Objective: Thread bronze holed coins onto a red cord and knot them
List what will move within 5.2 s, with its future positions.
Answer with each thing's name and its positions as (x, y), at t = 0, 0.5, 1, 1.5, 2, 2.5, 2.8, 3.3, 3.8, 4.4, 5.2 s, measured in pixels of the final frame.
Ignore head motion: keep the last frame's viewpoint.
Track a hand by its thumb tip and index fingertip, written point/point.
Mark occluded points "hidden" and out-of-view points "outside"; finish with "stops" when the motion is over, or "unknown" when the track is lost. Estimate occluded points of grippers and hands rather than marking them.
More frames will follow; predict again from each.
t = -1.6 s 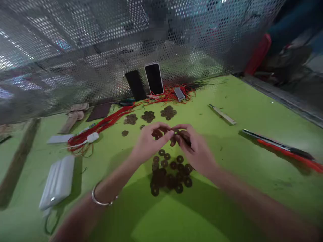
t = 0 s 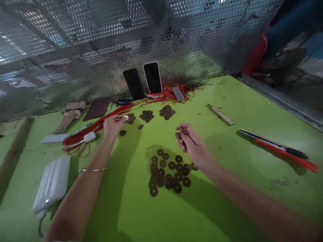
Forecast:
handful of bronze coins: (179, 136) (176, 135) (177, 139) (180, 139) (180, 144) (179, 145) (182, 141) hidden hidden (179, 144) hidden
bronze holed coin: (126, 118) (135, 115) hidden hidden hidden hidden hidden hidden hidden hidden hidden
bronze holed coin: hidden (174, 135) (173, 137) (152, 117) hidden hidden hidden hidden hidden hidden hidden
bronze holed coin: hidden hidden hidden hidden hidden hidden hidden (169, 137) (170, 134) (166, 119) hidden
left hand: (126, 117)/(125, 118) (141, 116)/(141, 115) (173, 136)/(169, 139) (151, 118)/(150, 121) (166, 128)/(165, 127) (177, 143)/(173, 143) (169, 135)/(171, 131) (166, 135)/(172, 129) (173, 141)/(169, 129) (166, 119)/(169, 116) (172, 140)/(176, 132)
right hand: (180, 131)/(175, 133) (176, 134)/(173, 133) (175, 136)/(172, 134) (181, 134)/(178, 128) (178, 139)/(172, 125) (177, 145)/(169, 126) (181, 136)/(171, 128) (171, 138)/(172, 145) (173, 136)/(173, 142) (178, 135)/(171, 135) (174, 134)/(169, 131)

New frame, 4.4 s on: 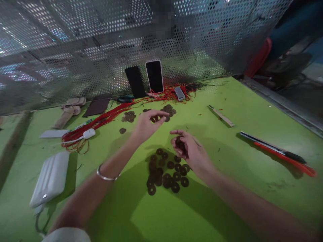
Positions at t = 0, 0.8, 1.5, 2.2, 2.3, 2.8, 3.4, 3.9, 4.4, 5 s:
handful of bronze coins: (179, 143) hidden hidden (180, 142) (179, 143) (177, 145) hidden hidden (185, 137) (186, 137)
bronze holed coin: hidden hidden hidden hidden (179, 136) (176, 138) (171, 134) (170, 136) hidden hidden
left hand: (167, 118)/(170, 115) (173, 140)/(177, 131) (171, 138)/(171, 127) (139, 115)/(136, 111) (131, 116)/(128, 114) (172, 138)/(173, 133) (165, 137)/(167, 136) (170, 141)/(170, 131) (170, 112)/(168, 108) (184, 144)/(182, 139)
right hand: (179, 135)/(172, 135) (175, 134)/(170, 130) (177, 131)/(172, 136) (178, 135)/(173, 133) (176, 135)/(173, 132) (173, 140)/(174, 134) (175, 137)/(174, 143) (174, 138)/(175, 143) (199, 122)/(189, 120) (197, 124)/(187, 121)

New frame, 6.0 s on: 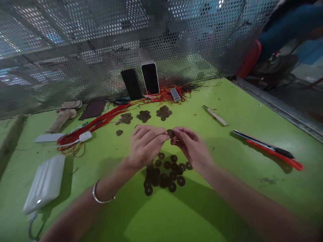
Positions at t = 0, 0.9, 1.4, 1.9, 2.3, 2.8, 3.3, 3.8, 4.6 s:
handful of bronze coins: (174, 137) (174, 131) (171, 134) (172, 136) (172, 135) (172, 137) (174, 135) (175, 133) (168, 140)
bronze holed coin: (170, 133) (160, 124) hidden hidden hidden hidden hidden hidden hidden
bronze holed coin: hidden hidden hidden (169, 134) (139, 114) hidden hidden hidden hidden
bronze holed coin: hidden hidden hidden hidden hidden hidden (170, 133) (161, 124) (139, 124)
left hand: (166, 137)/(169, 138) (162, 128)/(157, 120) (128, 118)/(126, 116) (169, 141)/(169, 130) (140, 118)/(137, 113) (155, 127)/(154, 116) (172, 138)/(173, 129) (164, 129)/(163, 121) (140, 126)/(139, 123)
right hand: (176, 131)/(172, 133) (175, 130)/(176, 130) (175, 132)/(176, 134) (174, 135)/(177, 135) (173, 133)/(174, 135) (173, 135)/(178, 139) (176, 132)/(176, 137) (177, 128)/(172, 132) (168, 139)/(166, 138)

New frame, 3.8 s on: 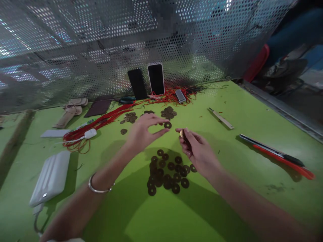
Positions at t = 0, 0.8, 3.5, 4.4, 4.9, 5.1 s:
handful of bronze coins: (182, 134) (174, 141) hidden hidden hidden hidden
pile of bronze holed coins: (168, 173) (168, 173) (168, 173) (168, 173) (176, 174) (180, 169)
bronze holed coin: (168, 125) (144, 124) hidden hidden hidden hidden
left hand: (170, 130)/(170, 122) (144, 126)/(143, 123) (158, 159)/(158, 146) (164, 155)/(157, 133) (194, 182)/(181, 152) (192, 180)/(178, 158)
right hand: (184, 129)/(178, 133) (174, 140)/(171, 139) (173, 157)/(167, 152) (195, 153)/(194, 156) (173, 160)/(173, 160) (175, 149)/(175, 149)

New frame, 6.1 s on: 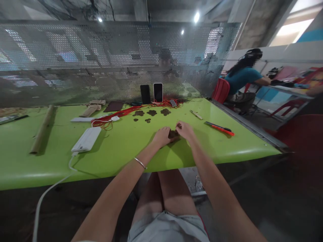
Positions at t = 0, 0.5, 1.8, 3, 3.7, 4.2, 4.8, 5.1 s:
pile of bronze holed coins: (173, 134) (173, 134) (173, 135) hidden (173, 118) (177, 120) (178, 119) (173, 118)
left hand: (178, 138)/(171, 134) (179, 139)/(171, 132) (176, 137)/(169, 136) (181, 117)/(179, 121) (170, 117)/(171, 118) (168, 133)/(168, 130) (169, 131)/(168, 131) (169, 120)/(169, 119)
right hand: (173, 127)/(174, 127) (172, 127)/(173, 128) (173, 122)/(172, 124) (176, 114)/(165, 117) (176, 116)/(173, 114) (178, 118)/(178, 118) (179, 118)/(180, 118) (172, 116)/(173, 121)

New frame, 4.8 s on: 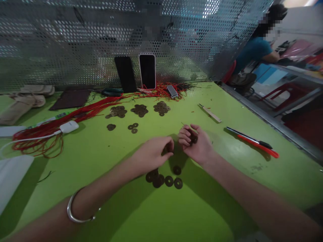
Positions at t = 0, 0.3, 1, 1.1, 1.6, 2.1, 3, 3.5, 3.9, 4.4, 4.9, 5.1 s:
pile of bronze holed coins: (192, 136) (184, 137) (186, 135) (187, 134) (186, 139) (182, 144) (182, 134) (181, 137) (177, 138) (185, 134) hidden hidden
bronze holed coin: hidden (179, 132) (174, 132) (174, 131) (175, 131) (141, 109) hidden hidden hidden hidden hidden hidden
left hand: (172, 154)/(172, 153) (175, 140)/(174, 137) (175, 138)/(175, 128) (172, 135)/(173, 127) (171, 134)/(171, 129) (141, 108)/(142, 108) (177, 123)/(177, 122) (174, 130)/(174, 131) (171, 134)/(171, 136) (177, 127)/(177, 126) (181, 126)/(180, 115) (182, 127)/(183, 119)
right hand: (188, 126)/(191, 128) (178, 125)/(180, 136) (179, 129)/(178, 134) (178, 131)/(178, 135) (173, 139)/(175, 142) (176, 130)/(171, 140) (178, 129)/(177, 121) (177, 130)/(175, 122) (174, 132)/(171, 127) (180, 126)/(180, 131) (185, 122)/(184, 130) (185, 124)/(184, 131)

